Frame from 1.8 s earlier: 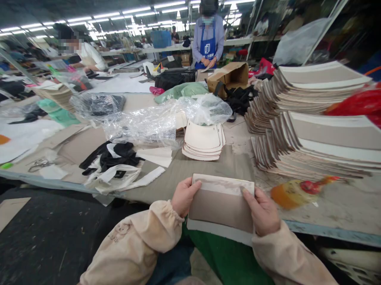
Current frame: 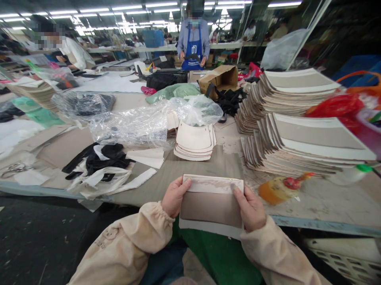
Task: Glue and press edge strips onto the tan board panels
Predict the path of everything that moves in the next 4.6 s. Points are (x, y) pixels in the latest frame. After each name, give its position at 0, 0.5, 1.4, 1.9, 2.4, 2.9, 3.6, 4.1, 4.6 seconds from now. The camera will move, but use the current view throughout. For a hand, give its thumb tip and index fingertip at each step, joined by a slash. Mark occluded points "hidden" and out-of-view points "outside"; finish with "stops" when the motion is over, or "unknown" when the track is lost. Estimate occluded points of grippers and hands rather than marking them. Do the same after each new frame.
right hand: (235, 189)/(231, 182) (230, 192)/(236, 176) (229, 194)/(240, 176) (229, 193)/(239, 176) (228, 193)/(239, 176) (225, 193)/(234, 178) (225, 195)/(230, 181) stops

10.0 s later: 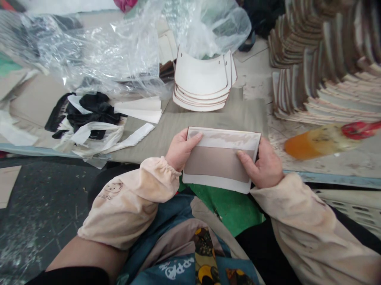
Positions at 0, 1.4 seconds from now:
right hand: (239, 153)/(247, 135) (262, 139)/(249, 138)

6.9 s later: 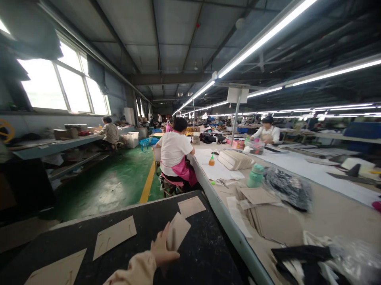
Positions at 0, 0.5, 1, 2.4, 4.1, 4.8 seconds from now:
tan board sheet: (177, 231) outside hidden hidden hidden hidden

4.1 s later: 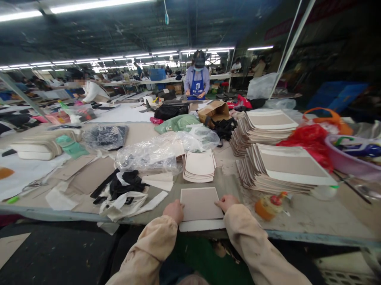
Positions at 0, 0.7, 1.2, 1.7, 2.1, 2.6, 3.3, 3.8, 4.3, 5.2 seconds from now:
tan board sheet: (201, 203) (200, 203) (200, 203) (202, 205) (209, 195) (220, 195) (205, 210) (206, 211) (204, 211) (200, 211)
cream white panel: (201, 209) (201, 210) (201, 210) (204, 211) (215, 200) (224, 198) (208, 216) (207, 218) (202, 217) (198, 216)
amber glue bottle with red nozzle: (268, 207) (268, 207) (268, 207) (268, 207) (268, 207) (268, 207) (268, 207) (270, 207) (247, 207) (205, 206)
right hand: (216, 203)/(221, 206) (215, 203)/(220, 205) (215, 202)/(220, 203) (216, 203)/(222, 203) (225, 186)/(217, 186) (236, 189)/(229, 188) (303, 217)/(323, 200) (267, 218)/(286, 203) (241, 216)/(250, 198) (207, 208)/(205, 198)

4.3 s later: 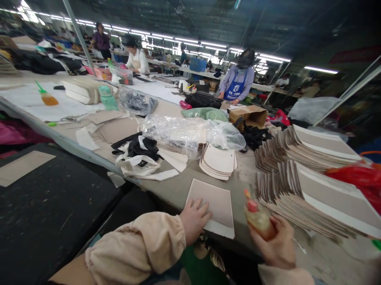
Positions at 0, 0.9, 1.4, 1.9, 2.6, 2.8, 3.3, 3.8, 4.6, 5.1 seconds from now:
tan board sheet: (211, 203) (206, 202) (209, 203) (210, 204) (209, 203) (212, 202) (212, 203) (211, 204) (216, 211) (214, 215)
cream white panel: (210, 208) (206, 206) (209, 207) (209, 208) (209, 207) (211, 207) (211, 207) (211, 208) (214, 215) (213, 221)
amber glue bottle with red nozzle: (260, 220) (214, 199) (222, 202) (250, 217) (223, 207) (244, 202) (276, 219) (277, 230) stops
left hand: (205, 234)/(212, 213) (208, 229)/(213, 210) (207, 232)/(213, 211) (206, 235)/(213, 213) (207, 234)/(213, 213) (208, 236)/(213, 213) (198, 202)/(197, 190) (196, 200)/(196, 182) (205, 197)/(204, 196) (207, 197)/(206, 198)
right hand: (252, 225)/(268, 213) (216, 202)/(217, 192) (226, 206)/(226, 197) (250, 220)/(253, 211) (225, 210)/(227, 200) (245, 206)/(246, 196) (279, 223)/(285, 220) (273, 232)/(278, 231) (244, 224)/(239, 213) (240, 222)/(239, 224)

